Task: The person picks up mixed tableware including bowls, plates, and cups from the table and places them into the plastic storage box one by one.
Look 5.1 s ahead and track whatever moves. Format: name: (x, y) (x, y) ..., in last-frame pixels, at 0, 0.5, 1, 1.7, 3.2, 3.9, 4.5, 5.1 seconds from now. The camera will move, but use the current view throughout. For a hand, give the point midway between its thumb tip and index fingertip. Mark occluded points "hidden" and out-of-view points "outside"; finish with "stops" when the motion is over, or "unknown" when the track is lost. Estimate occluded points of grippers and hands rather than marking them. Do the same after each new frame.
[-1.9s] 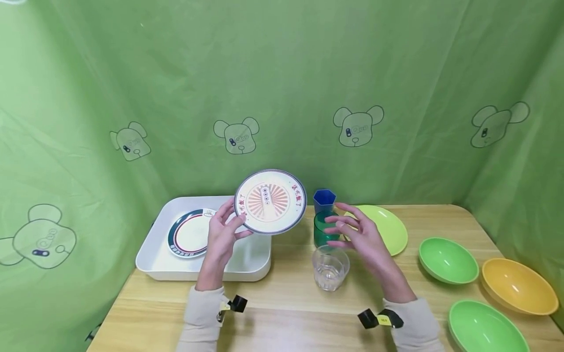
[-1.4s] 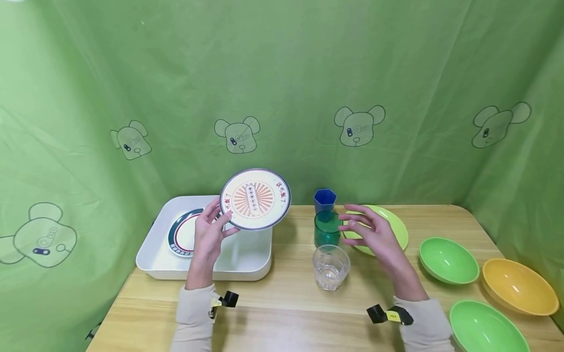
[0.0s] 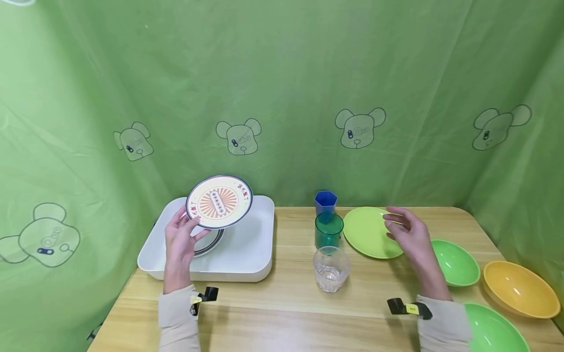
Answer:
white plate with red sunburst pattern: (219, 201) (217, 203) (211, 207) (207, 211) (201, 222) (197, 227) (192, 231) (195, 233)
left hand: (209, 212) (206, 214) (201, 217) (196, 221) (190, 226) (185, 230) (178, 230) (189, 236)
right hand: (399, 214) (405, 217) (406, 220) (407, 224) (411, 235) stops

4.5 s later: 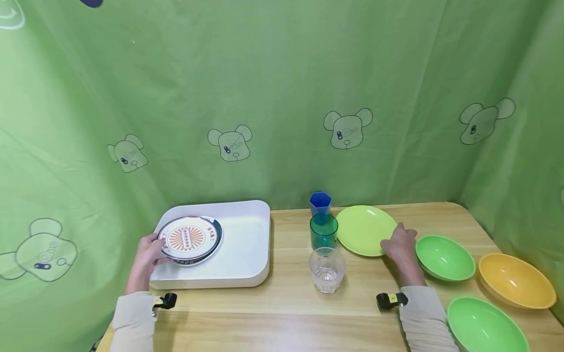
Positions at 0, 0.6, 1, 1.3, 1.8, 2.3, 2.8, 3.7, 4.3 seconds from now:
lime green plate: (367, 231) (366, 230) (366, 230) (366, 229) (370, 223) (377, 215) (380, 212) (374, 198) (365, 196)
left hand: (175, 238) (186, 243) (187, 240) (185, 239) (186, 237) (190, 227) (196, 220) (202, 207) (210, 211)
right hand: (409, 234) (408, 234) (407, 229) (406, 226) (412, 219) (420, 212) (425, 208) (421, 201) (412, 202)

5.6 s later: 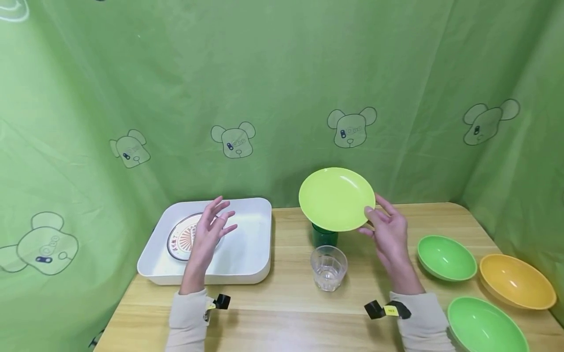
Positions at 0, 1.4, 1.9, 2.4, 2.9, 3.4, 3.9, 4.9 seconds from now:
lime green plate: (337, 199) (309, 209) (301, 211) (298, 213) (294, 214) (288, 212) (268, 206) (233, 205)
left hand: (239, 205) (273, 208) (282, 212) (283, 216) (278, 215) (271, 214) (254, 210) (221, 212)
right hand: (382, 202) (355, 209) (347, 211) (343, 212) (340, 213) (338, 214) (343, 214) (349, 217)

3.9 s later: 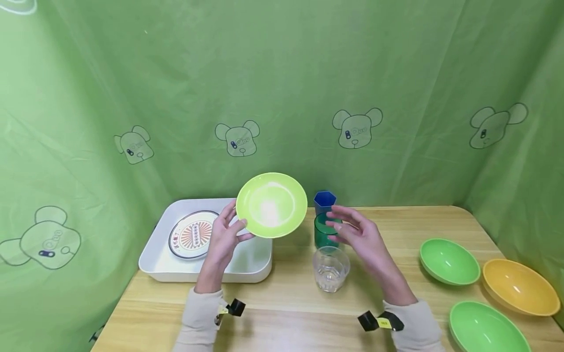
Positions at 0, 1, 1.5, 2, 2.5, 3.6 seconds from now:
lime green plate: (271, 205) (235, 204) (221, 207) (213, 210) (204, 215) (199, 223)
left hand: (257, 210) (223, 210) (211, 215) (203, 218) (194, 222) (190, 232)
right hand: (346, 215) (352, 219) (362, 217) (374, 215) (380, 215) (427, 222)

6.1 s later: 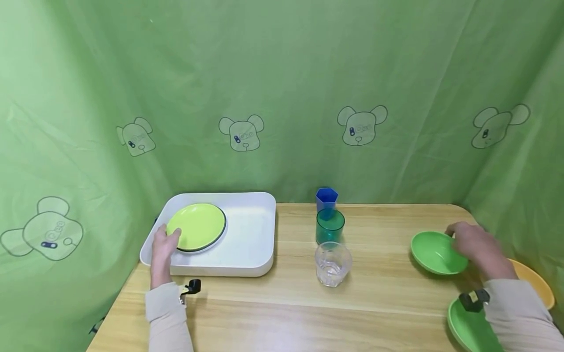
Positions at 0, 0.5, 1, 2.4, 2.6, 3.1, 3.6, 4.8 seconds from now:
small green bowl: hidden hidden hidden (411, 218) (408, 216) (399, 210) (389, 205) (350, 205)
left hand: (186, 226) (188, 227) (196, 217) (233, 210) (236, 209) (250, 207) (260, 205) (280, 202)

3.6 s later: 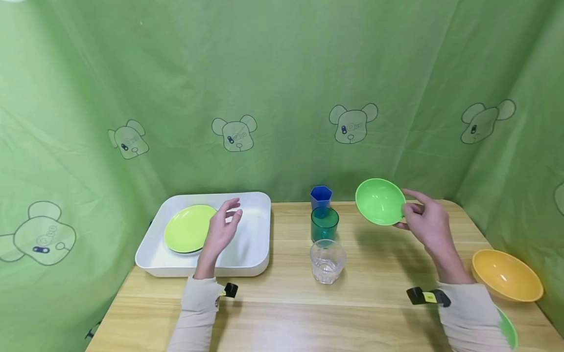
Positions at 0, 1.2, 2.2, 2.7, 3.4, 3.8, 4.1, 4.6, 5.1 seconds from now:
small green bowl: (381, 201) (344, 202) (322, 207) (316, 207) (313, 208) (309, 210) (300, 209) (279, 208) (261, 209)
left hand: (255, 205) (274, 201) (303, 200) (310, 200) (307, 200) (304, 201) (295, 201) (276, 202) (261, 204)
right hand: (416, 197) (378, 195) (356, 198) (350, 200) (347, 201) (345, 202) (351, 202) (358, 207) (373, 211)

